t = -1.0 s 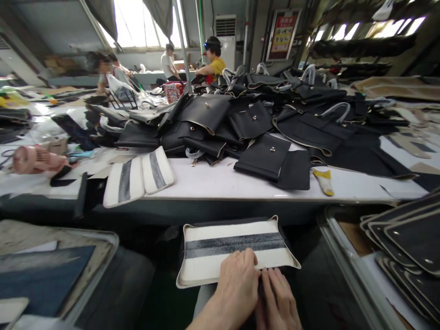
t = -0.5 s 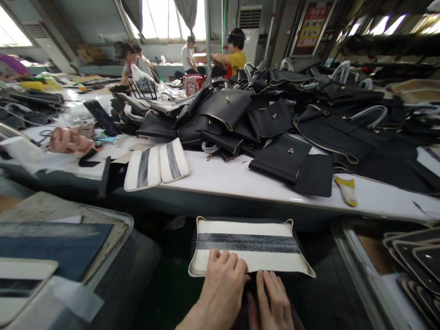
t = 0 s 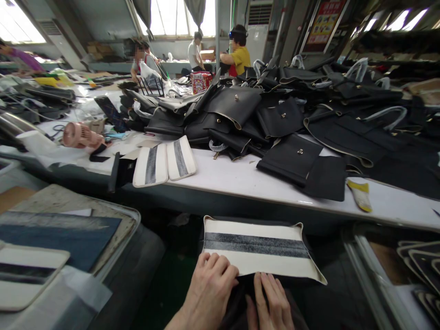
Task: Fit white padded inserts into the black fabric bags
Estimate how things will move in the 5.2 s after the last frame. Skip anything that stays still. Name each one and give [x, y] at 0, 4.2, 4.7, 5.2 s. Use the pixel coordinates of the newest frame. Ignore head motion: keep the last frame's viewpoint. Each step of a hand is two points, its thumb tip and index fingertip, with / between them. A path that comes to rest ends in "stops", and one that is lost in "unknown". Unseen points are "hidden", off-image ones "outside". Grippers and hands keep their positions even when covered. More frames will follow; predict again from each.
white padded insert with dark stripe: [257, 246] [272, 253] [272, 253] [271, 249]
black fabric bag: [242, 297] [296, 281] [296, 279] [302, 281]
yellow notched scraper tool: [360, 194] hidden hidden [357, 278]
left hand: [233, 278]/[236, 281] [382, 285]/[344, 283] [366, 284]/[329, 284] [346, 288]/[327, 283]

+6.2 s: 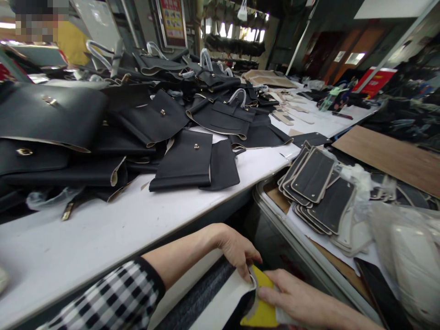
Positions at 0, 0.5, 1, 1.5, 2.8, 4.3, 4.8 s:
white padded insert with dark stripe: [203, 297] [205, 295] [207, 293] [203, 295] [199, 314] [202, 291] [203, 289]
black fabric bag: [241, 310] [235, 317] [234, 319] [233, 323] outside [240, 265] [240, 265]
yellow notched scraper tool: [263, 301] [256, 303] [248, 299] [243, 299] [295, 295] hidden hidden
left hand: [246, 285]/[262, 263] [241, 281]/[263, 264] [238, 280]/[263, 271] [236, 283]/[258, 278] [247, 269]/[243, 240] [213, 242]/[221, 239] [217, 246]/[217, 228]
right hand: [259, 291]/[258, 303] [250, 290]/[253, 306] [244, 288]/[242, 307] [236, 284]/[242, 311] [277, 292]/[276, 318] unknown

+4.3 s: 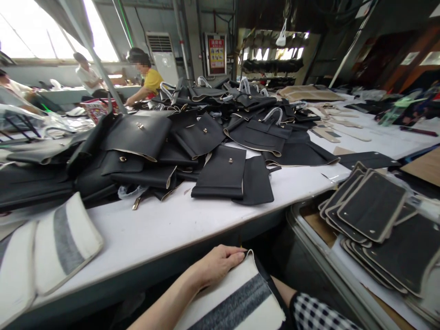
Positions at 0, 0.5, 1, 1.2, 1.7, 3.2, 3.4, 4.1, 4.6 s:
white padded insert with dark stripe: [234, 304] [234, 303] [232, 305] [234, 303] [242, 296] [245, 307] [239, 314] [221, 322] [223, 318]
black fabric bag: [274, 290] [273, 291] [270, 287] [272, 294] [266, 278] hidden hidden hidden hidden
yellow notched scraper tool: hidden hidden [267, 251] [277, 275] [267, 257] [266, 270] [266, 277] [267, 283] [263, 247]
left hand: [246, 257]/[252, 256] [250, 262]/[248, 244] [252, 269]/[255, 253] [252, 271]/[252, 251] [254, 270]/[249, 237] [254, 264]/[255, 267] [254, 269]/[255, 269] [250, 262]/[253, 255] [250, 261]/[254, 255]

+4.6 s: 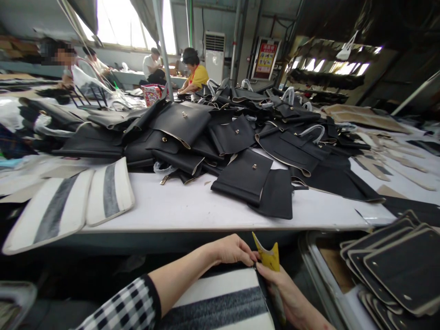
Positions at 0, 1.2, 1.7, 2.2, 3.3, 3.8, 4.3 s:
white padded insert with dark stripe: [217, 306] [157, 321] hidden hidden outside outside outside
yellow notched scraper tool: [269, 259] [166, 278] [139, 277] [132, 282] [136, 286] [140, 290] [145, 303]
left hand: [253, 267]/[258, 263] [150, 277]/[156, 287] unknown
right hand: [262, 263]/[255, 257] [146, 263]/[167, 265] [102, 281]/[135, 271] [89, 300]/[128, 278] [94, 302]/[130, 282] [97, 300]/[131, 284] [107, 304]/[137, 296]

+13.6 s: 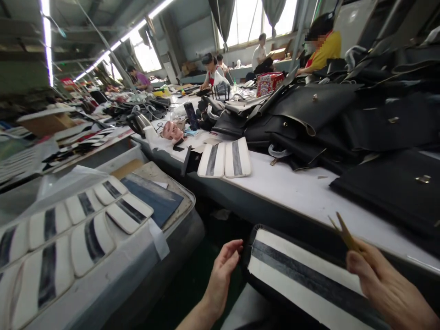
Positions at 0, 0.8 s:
left hand: [237, 250]/[243, 243] [245, 268]/[246, 246]

